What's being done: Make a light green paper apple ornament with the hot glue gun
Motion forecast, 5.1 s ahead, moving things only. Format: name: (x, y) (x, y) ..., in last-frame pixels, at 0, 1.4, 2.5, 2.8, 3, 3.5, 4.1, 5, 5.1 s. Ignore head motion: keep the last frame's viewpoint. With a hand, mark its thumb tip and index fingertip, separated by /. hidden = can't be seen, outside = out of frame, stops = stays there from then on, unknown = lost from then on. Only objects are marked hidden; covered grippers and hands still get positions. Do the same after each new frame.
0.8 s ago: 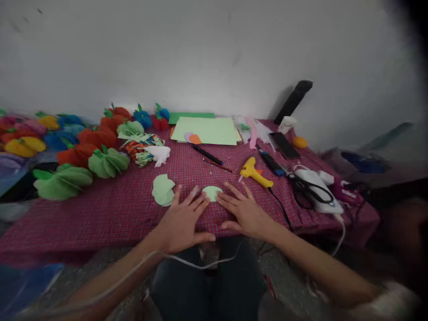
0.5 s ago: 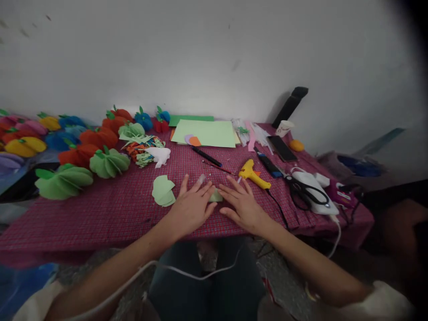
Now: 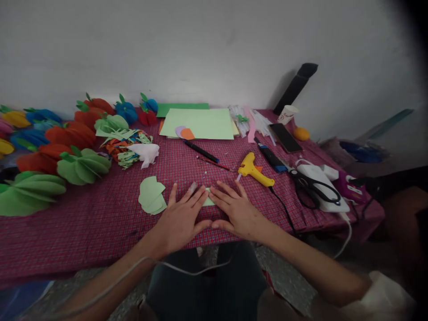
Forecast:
yellow hot glue gun: (251, 169) (251, 169) (250, 167) (268, 164) (249, 177) (238, 180) (236, 189) stops
left hand: (210, 221)/(211, 193) (214, 216)/(210, 190) (229, 237)/(216, 206) (229, 239)/(218, 208) (229, 242)/(220, 207) (217, 229)/(221, 209) (217, 229)/(220, 211) stops
right hand: (212, 226)/(207, 194) (212, 232)/(210, 194) (260, 181)/(253, 162) (270, 184)/(257, 172) (249, 198)/(239, 189) (235, 196)/(232, 197) (230, 205)/(234, 207) (228, 206)/(229, 207) (228, 206)/(229, 206)

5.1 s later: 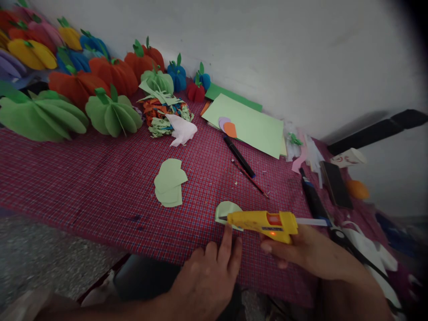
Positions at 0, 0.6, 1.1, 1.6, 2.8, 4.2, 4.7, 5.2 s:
yellow hot glue gun: (269, 224) (270, 224) (267, 217) (267, 222) (271, 214) (293, 226) (304, 246) (303, 247)
left hand: (231, 263)/(239, 240) (230, 262)/(238, 240) (227, 262)/(238, 238) (229, 262)/(238, 240) (223, 260)/(237, 239) (236, 288)/(234, 232) (237, 282)/(234, 230) (236, 280)/(234, 231)
right hand: (260, 244)/(251, 238) (261, 245)/(253, 241) (257, 236)/(248, 228) (259, 242)/(249, 235) (262, 231)/(252, 226) (280, 242)/(269, 233) (291, 265)/(276, 255) (290, 263)/(279, 256)

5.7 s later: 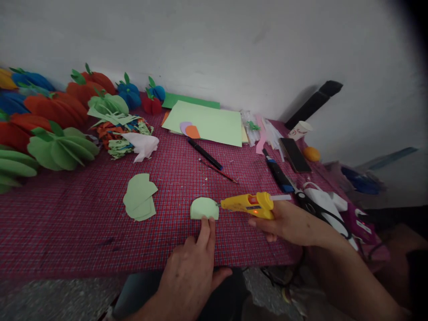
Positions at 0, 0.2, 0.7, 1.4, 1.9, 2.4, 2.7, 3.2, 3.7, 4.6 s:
yellow hot glue gun: (253, 204) (254, 210) (257, 216) (247, 200) (237, 197) (237, 198) (231, 200) (228, 198) (238, 196) (252, 207)
right hand: (249, 222)/(245, 218) (250, 227)/(246, 224) (253, 233)/(251, 232) (242, 216)/(241, 214) (233, 213)/(229, 206) (232, 214)/(228, 208) (225, 217)/(220, 208) (223, 214)/(221, 210) (232, 212)/(228, 206) (246, 222)/(244, 220)

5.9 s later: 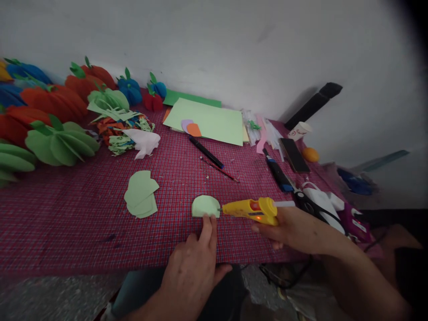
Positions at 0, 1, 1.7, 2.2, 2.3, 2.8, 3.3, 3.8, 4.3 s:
yellow hot glue gun: (255, 210) (245, 197) (230, 196) (228, 203) (228, 203) (228, 201) (230, 192) (238, 191) (246, 194)
right hand: (252, 226)/(249, 225) (241, 212)/(238, 210) (226, 212)/(224, 208) (226, 222)/(228, 222) (227, 222)/(231, 226) (226, 221)/(227, 220) (226, 209)/(224, 207) (235, 209)/(232, 206) (243, 211)/(241, 211)

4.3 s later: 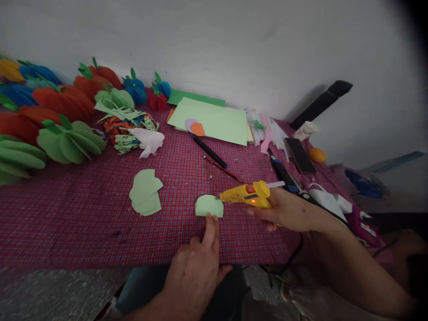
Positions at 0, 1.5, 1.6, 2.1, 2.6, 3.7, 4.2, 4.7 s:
yellow hot glue gun: (250, 194) (294, 190) (283, 186) (257, 169) (261, 172) stops
light green rounded paper cutout: (146, 190) (146, 190) (146, 190) (148, 189) (147, 179) (216, 199) (212, 202) (212, 205)
left hand: (220, 263)/(215, 221) (228, 264)/(219, 223) (232, 273)/(218, 226) (148, 200)/(140, 191) (126, 195)/(140, 179) (206, 190)/(200, 192) (204, 202)/(198, 188) (203, 208)/(201, 184)
right hand: (247, 211)/(245, 211) (281, 210)/(279, 205) (276, 197)/(278, 190) (257, 178)/(263, 168) (176, 199)/(181, 207) (222, 196)/(223, 201) (219, 200)/(218, 202) (219, 203)/(217, 205)

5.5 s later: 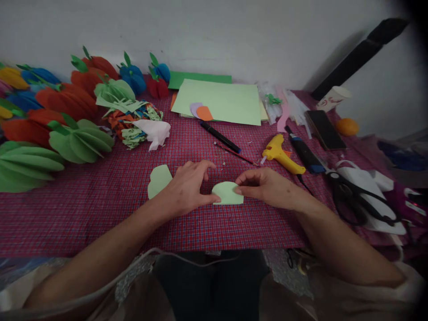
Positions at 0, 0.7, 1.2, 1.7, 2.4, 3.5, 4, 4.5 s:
left hand: (218, 199)/(215, 171) (216, 198)/(215, 169) (216, 198)/(216, 169) (216, 199)/(216, 170) (240, 235)/(237, 205) (235, 244)/(229, 202) (237, 243)/(231, 197) (239, 239)/(232, 192)
right hand: (234, 191)/(233, 193) (234, 191)/(234, 193) (235, 192)/(235, 187) (235, 192)/(235, 187) (237, 195)/(236, 178) (251, 218)/(231, 206) (253, 216)/(229, 204) (244, 210)/(226, 199)

